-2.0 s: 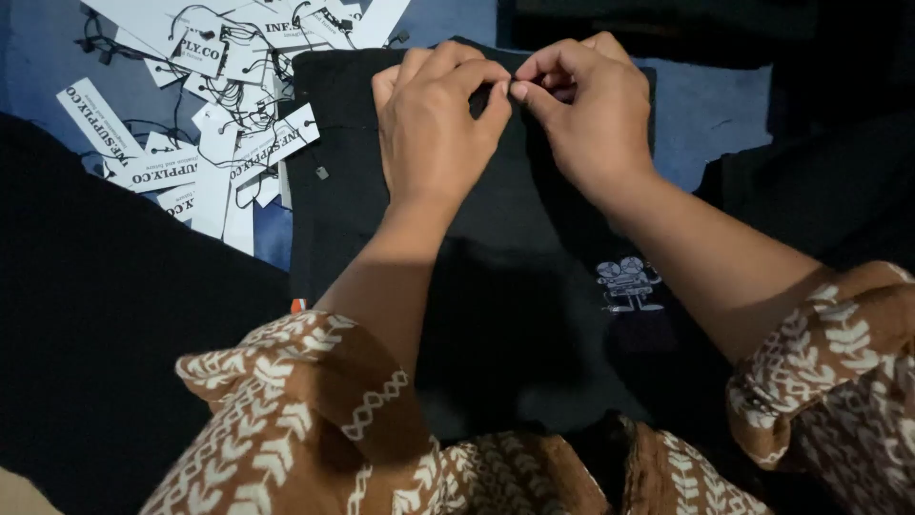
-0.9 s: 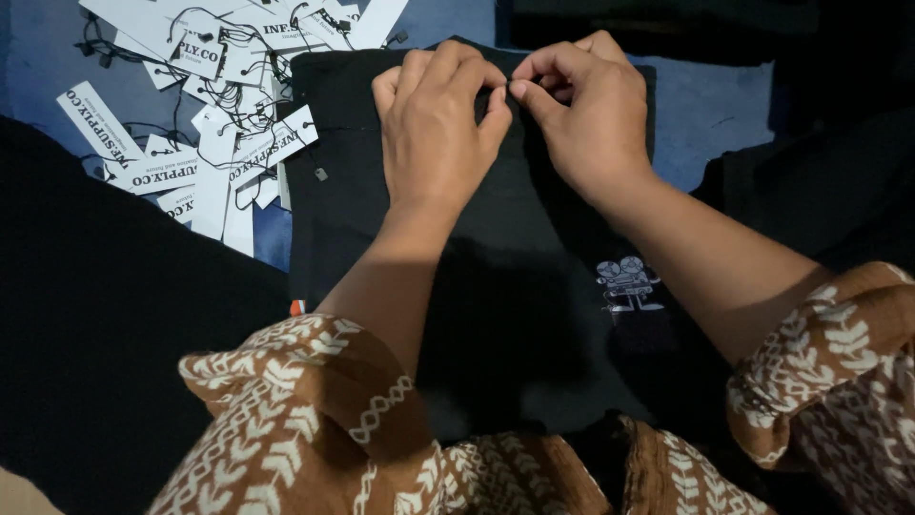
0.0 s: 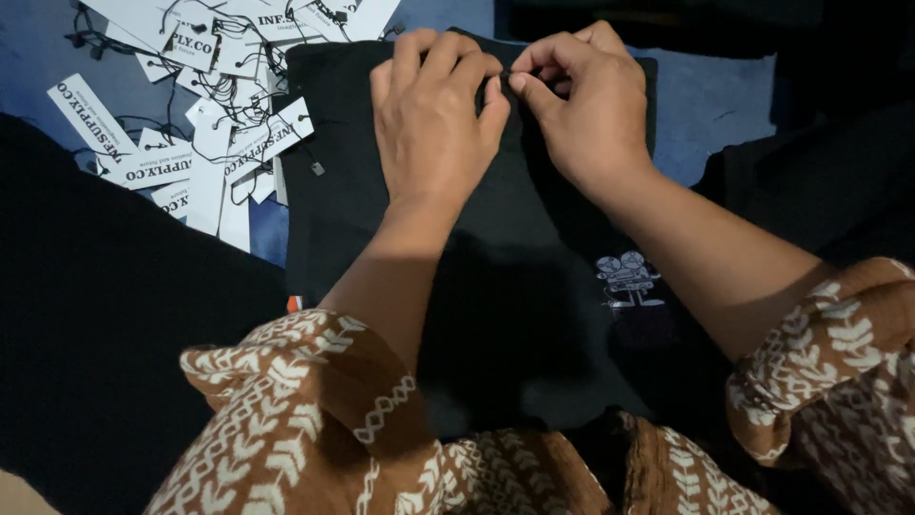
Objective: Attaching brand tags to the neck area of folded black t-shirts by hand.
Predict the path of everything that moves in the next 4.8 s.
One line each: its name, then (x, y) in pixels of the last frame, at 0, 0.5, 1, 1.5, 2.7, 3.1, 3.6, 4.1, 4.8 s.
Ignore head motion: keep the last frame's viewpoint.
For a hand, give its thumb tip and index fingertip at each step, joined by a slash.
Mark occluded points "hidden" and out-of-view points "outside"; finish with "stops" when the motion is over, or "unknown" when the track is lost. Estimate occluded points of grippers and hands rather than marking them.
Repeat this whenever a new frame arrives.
white brand tag with black string: (272, 137) (272, 137) (272, 137) (272, 137) (272, 137) (272, 137) (272, 137) (276, 137) (420, 46)
left hand: (492, 79)/(493, 69) (498, 78)/(498, 64) (499, 74)/(499, 67) (498, 69)/(495, 65) (503, 76)/(501, 70) (501, 81)/(498, 82) (504, 83)/(505, 53) (502, 85)/(498, 81) (487, 95)/(486, 82)
right hand: (524, 77)/(526, 77) (525, 75)/(527, 77) (527, 72)/(528, 75) (524, 72)/(529, 66) (529, 77)/(531, 80) (527, 76)/(530, 83) (531, 73)/(534, 74) (542, 66)/(539, 70) (645, 110)/(637, 113)

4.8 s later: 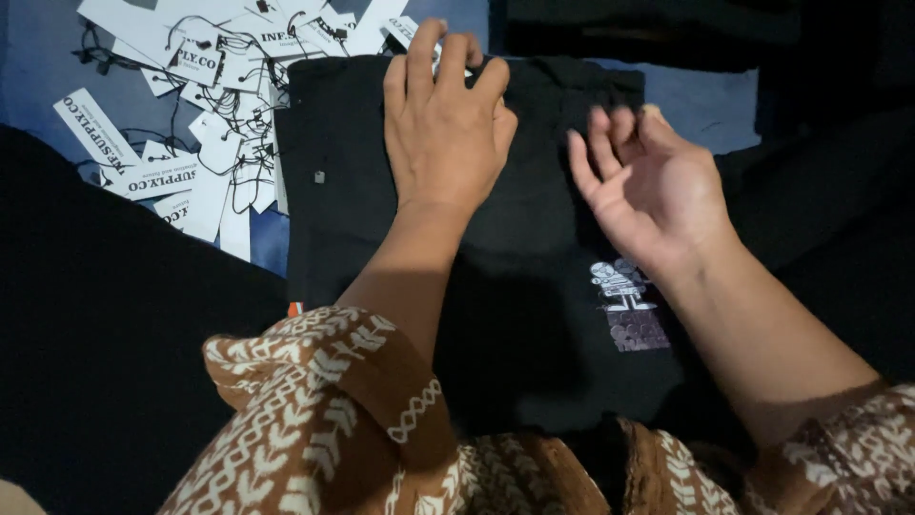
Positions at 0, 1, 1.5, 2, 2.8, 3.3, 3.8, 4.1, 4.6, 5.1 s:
white brand tag with black string: (426, 46) (483, 92) (470, 126) (493, 143) (476, 106) (502, 150) (509, 125) (512, 123) (504, 120) (502, 120)
left hand: (491, 94)/(491, 81) (452, 96)/(456, 84) (432, 157)/(447, 109) (522, 216)/(503, 119) (448, 97)/(454, 109) (528, 228)/(515, 114) (500, 138)/(511, 119) (497, 133)/(513, 124) (484, 117)/(510, 118) (478, 110)/(509, 119)
right hand: (647, 109)/(639, 112) (594, 153)/(585, 147) (592, 147)/(581, 147) (588, 141)/(579, 141) (571, 148)/(579, 140) (540, 165)/(543, 161) (507, 192)/(507, 151) (484, 187)/(518, 165) (492, 161)/(508, 175) (546, 125)/(542, 112)

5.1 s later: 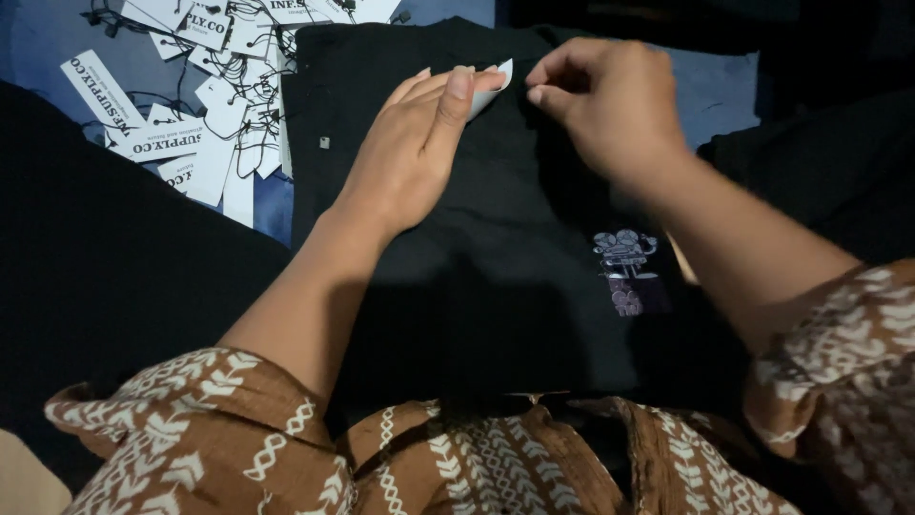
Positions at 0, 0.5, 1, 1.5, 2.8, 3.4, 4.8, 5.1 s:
white brand tag with black string: (490, 89) (488, 90) (490, 90) (491, 90) (500, 125) (506, 124) (509, 136) (508, 102)
left hand: (460, 78)/(501, 87) (459, 86)/(498, 89) (460, 85)/(498, 89) (465, 84)/(503, 87) (530, 170)/(506, 100) (517, 139)/(504, 107) (523, 200)/(504, 116) (501, 124)/(497, 120)
right hand: (544, 93)/(540, 79) (494, 152)/(496, 126) (477, 159)/(492, 135) (456, 156)/(503, 157) (511, 179)/(502, 103) (528, 169)/(519, 130) (542, 131)/(566, 67) (566, 122)/(562, 91)

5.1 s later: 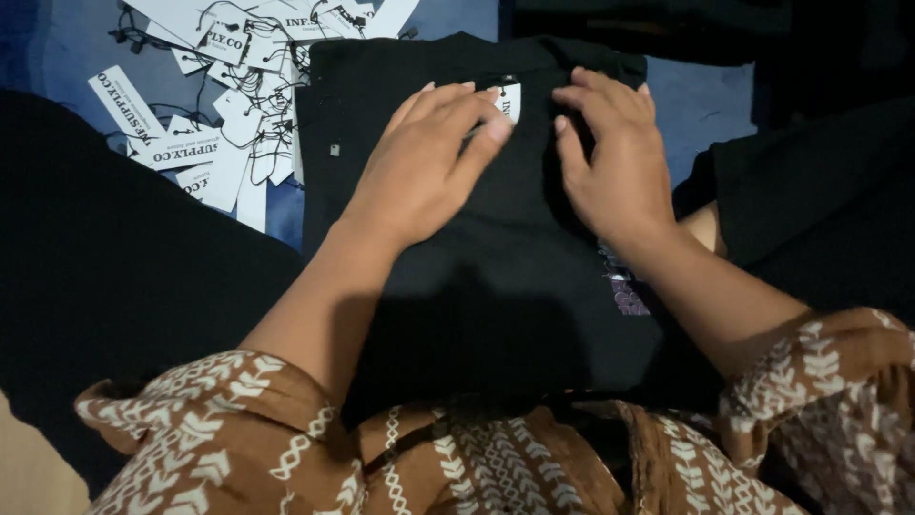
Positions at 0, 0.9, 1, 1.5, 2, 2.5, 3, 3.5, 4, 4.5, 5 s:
white brand tag with black string: (508, 109) (511, 107) (512, 108) (503, 134) (503, 130) (509, 105) (508, 97) (509, 100) (507, 102) (509, 100) (501, 112)
left hand: (501, 130)/(497, 126) (508, 136)/(516, 102) (511, 143)/(518, 102) (533, 197)/(525, 105) (530, 175)/(505, 105) (501, 130)/(505, 103) (496, 122)/(505, 103) (495, 122)/(507, 108) (499, 122)/(504, 108) (498, 122)/(505, 107) (510, 134)/(505, 100)
right hand: (565, 129)/(560, 99) (539, 166)/(518, 116) (539, 166)/(515, 122) (544, 166)/(514, 134) (542, 161)/(525, 147) (489, 154)/(516, 154) (489, 156)/(499, 140) (486, 155)/(494, 149) (484, 147)/(529, 170) (493, 158)/(509, 145) (547, 144)/(550, 85)

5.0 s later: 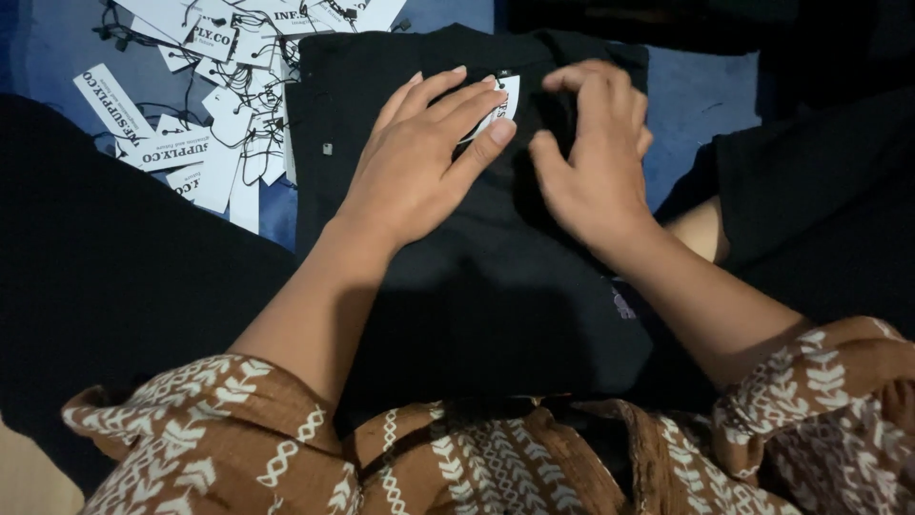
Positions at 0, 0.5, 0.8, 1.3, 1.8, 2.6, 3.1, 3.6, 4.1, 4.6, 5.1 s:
left hand: (508, 133)/(503, 98) (502, 125)/(481, 70) (422, 89)/(379, 35) (379, 79)/(276, 57) (439, 99)/(341, 42) (445, 97)/(345, 39) (480, 132)/(431, 63) (538, 144)/(496, 85) (533, 170)/(499, 108) (509, 133)/(492, 96) (503, 122)/(486, 99)
right hand: (546, 142)/(549, 82) (549, 113)/(562, 59) (551, 117)/(563, 64) (549, 118)/(563, 68) (550, 120)/(564, 69) (551, 122)/(565, 71) (541, 134)/(567, 83) (529, 159)/(529, 117) (536, 162)/(514, 125) (540, 166)/(515, 109) (534, 176)/(509, 123)

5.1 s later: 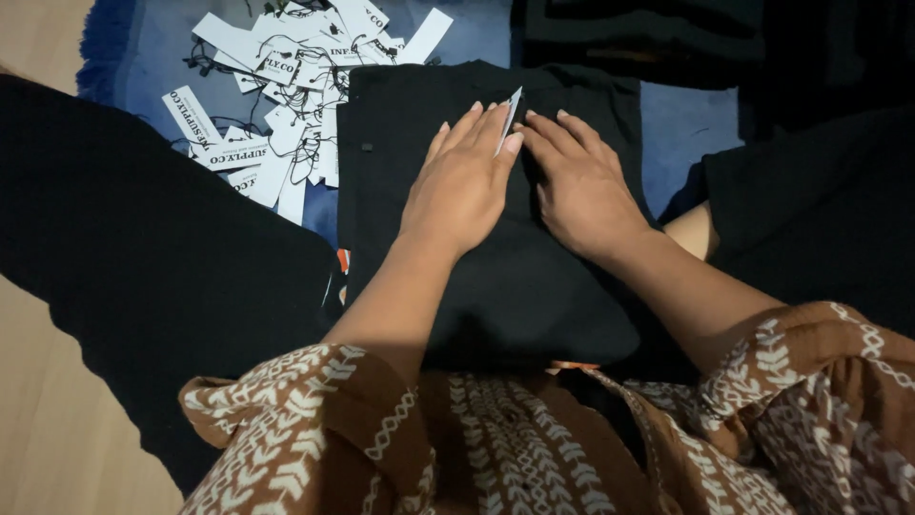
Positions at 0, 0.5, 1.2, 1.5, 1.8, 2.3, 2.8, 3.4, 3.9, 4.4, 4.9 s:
white brand tag with black string: (509, 122) (510, 128) (521, 135) (520, 144) stops
left hand: (520, 134)/(502, 110) (525, 138)/(502, 109) (533, 168)/(519, 119) (539, 151)/(520, 131) (478, 129)/(476, 123) (409, 118)/(328, 91) (386, 132)/(334, 97) (369, 126)/(341, 85) (385, 125)/(340, 117) (384, 118)/(343, 118) (372, 111)/(320, 107)
right hand: (549, 186)/(525, 133) (545, 182)/(523, 138) (549, 177)/(525, 146) (566, 158)/(544, 126) (580, 162)/(566, 131) (584, 158)/(573, 129) (617, 144)/(655, 122) (619, 139)/(633, 126) (557, 179)/(557, 157) (597, 138)/(638, 126) (586, 139)/(612, 136)

